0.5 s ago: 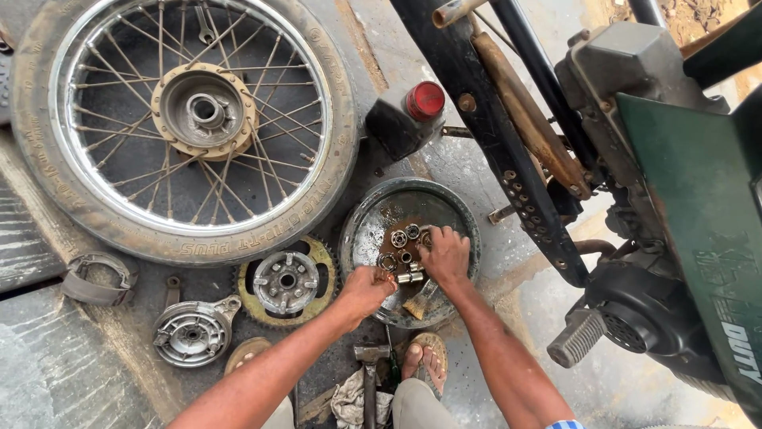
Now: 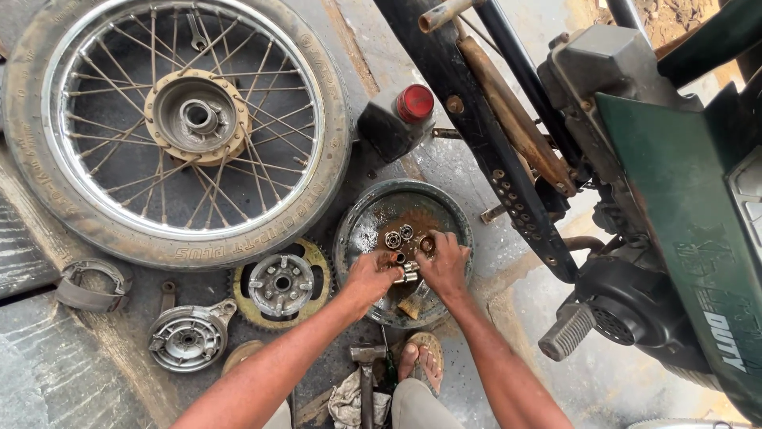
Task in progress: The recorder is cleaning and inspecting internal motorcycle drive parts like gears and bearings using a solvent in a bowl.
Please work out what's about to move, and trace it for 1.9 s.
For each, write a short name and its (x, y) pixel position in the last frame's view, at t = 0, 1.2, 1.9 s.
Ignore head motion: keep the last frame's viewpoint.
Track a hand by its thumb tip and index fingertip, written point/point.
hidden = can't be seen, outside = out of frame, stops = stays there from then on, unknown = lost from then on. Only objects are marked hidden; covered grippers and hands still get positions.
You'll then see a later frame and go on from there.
round steel bearing: (426, 244) (409, 243) (412, 246)
left hand: (402, 274)/(396, 260) (412, 249)/(411, 249) (416, 250)/(415, 250)
right hand: (419, 257)/(430, 237) (414, 280)/(423, 259) (416, 272)/(426, 234)

